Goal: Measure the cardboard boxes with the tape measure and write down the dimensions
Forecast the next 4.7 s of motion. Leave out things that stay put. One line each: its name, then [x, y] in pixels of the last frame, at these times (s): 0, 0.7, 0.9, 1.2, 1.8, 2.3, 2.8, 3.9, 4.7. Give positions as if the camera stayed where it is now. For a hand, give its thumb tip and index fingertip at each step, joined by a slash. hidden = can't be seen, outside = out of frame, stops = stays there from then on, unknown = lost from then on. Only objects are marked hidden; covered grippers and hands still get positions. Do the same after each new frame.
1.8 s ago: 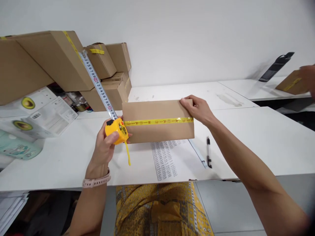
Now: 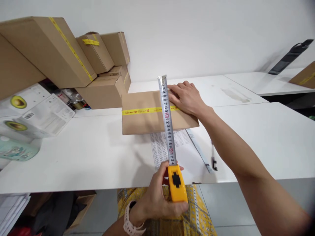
yellow tape measure: [177, 184] [173, 186] [173, 186] [176, 192] [174, 199] [145, 116] [147, 111] stops
cardboard box with yellow tape: [157, 113] [158, 122] [159, 118] [162, 114] stops
black and clear pen: [214, 157] [214, 157] [214, 157] [214, 157] [214, 157] [216, 152] [234, 159] [200, 137] [199, 140]
left hand: [190, 208]/[179, 169] [179, 205]/[173, 172] [179, 205]/[172, 171] [182, 213]/[175, 175] [179, 219]/[158, 169] [153, 128]/[145, 106] [171, 140]/[177, 136] [173, 158]/[177, 151] [173, 158]/[176, 151]
right hand: [167, 93]/[164, 88] [175, 134]/[177, 120] [173, 129]/[177, 116] [196, 113]/[188, 102] [192, 175]/[185, 169] [211, 142]/[215, 138] [221, 152]/[221, 141] [179, 141]/[186, 146] [179, 143]/[185, 147]

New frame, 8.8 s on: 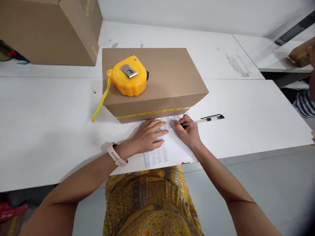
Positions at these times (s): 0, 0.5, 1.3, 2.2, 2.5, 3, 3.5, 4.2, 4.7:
yellow tape measure: [129, 76] [129, 76] [129, 75] [144, 122] [53, 62] [80, 72] [78, 72] [174, 137] [179, 136]
black and clear pen: [201, 121] [213, 124] [205, 130] [213, 143] stops
right hand: [175, 122]/[181, 127] [183, 116]/[187, 123] [214, 122]/[207, 115] [225, 131]/[212, 131] [210, 59]/[218, 65] [184, 64]/[186, 72] [183, 64]/[185, 75] [158, 38]/[163, 53] unknown

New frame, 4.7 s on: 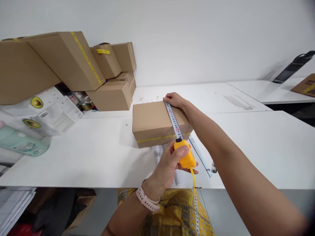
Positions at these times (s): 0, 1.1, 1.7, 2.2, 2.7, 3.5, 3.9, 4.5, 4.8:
yellow tape measure: [185, 154] [125, 131] [144, 162] [149, 172] [151, 176] [143, 175] [118, 135] [124, 143] [122, 143]
cardboard box with yellow tape: [160, 123] [164, 119] [159, 123] [159, 123] [159, 123] [159, 123] [161, 123] [165, 120] [162, 113]
left hand: [190, 145]/[187, 147] [131, 132]/[131, 121] [143, 151]/[157, 152] [148, 160]/[163, 162] [151, 167]/[164, 162] [149, 194]/[139, 150] [115, 136]/[121, 127] [125, 154]/[127, 132] [125, 153]/[123, 132]

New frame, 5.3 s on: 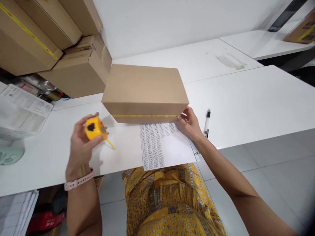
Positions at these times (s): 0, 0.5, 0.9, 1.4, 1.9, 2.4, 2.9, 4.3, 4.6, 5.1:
yellow tape measure: [95, 128] [129, 83] [138, 86] [162, 79] stops
cardboard box with yellow tape: [145, 92] [144, 95] [146, 90] [162, 86] [159, 85] stops
black and clear pen: [207, 123] [207, 123] [207, 123] [207, 123] [207, 123] [213, 126] [206, 121] [212, 118] [210, 119] [210, 119]
paper sheet with handwritten numbers: [166, 144] [166, 143] [167, 140] [175, 136] [176, 131] stops
left hand: [107, 134]/[94, 117] [138, 97]/[129, 63] [150, 113]/[141, 82] [170, 103]/[164, 73] [191, 147]/[186, 137] [192, 159]/[190, 136] [195, 160]/[190, 137] [195, 154]/[191, 137] stops
right hand: [177, 118]/[179, 105] [177, 123]/[172, 112] [183, 136]/[177, 128] [198, 127]/[191, 123] [216, 116]/[211, 112] [207, 116]/[195, 123] [184, 123]/[188, 123] [190, 122]/[195, 126] stops

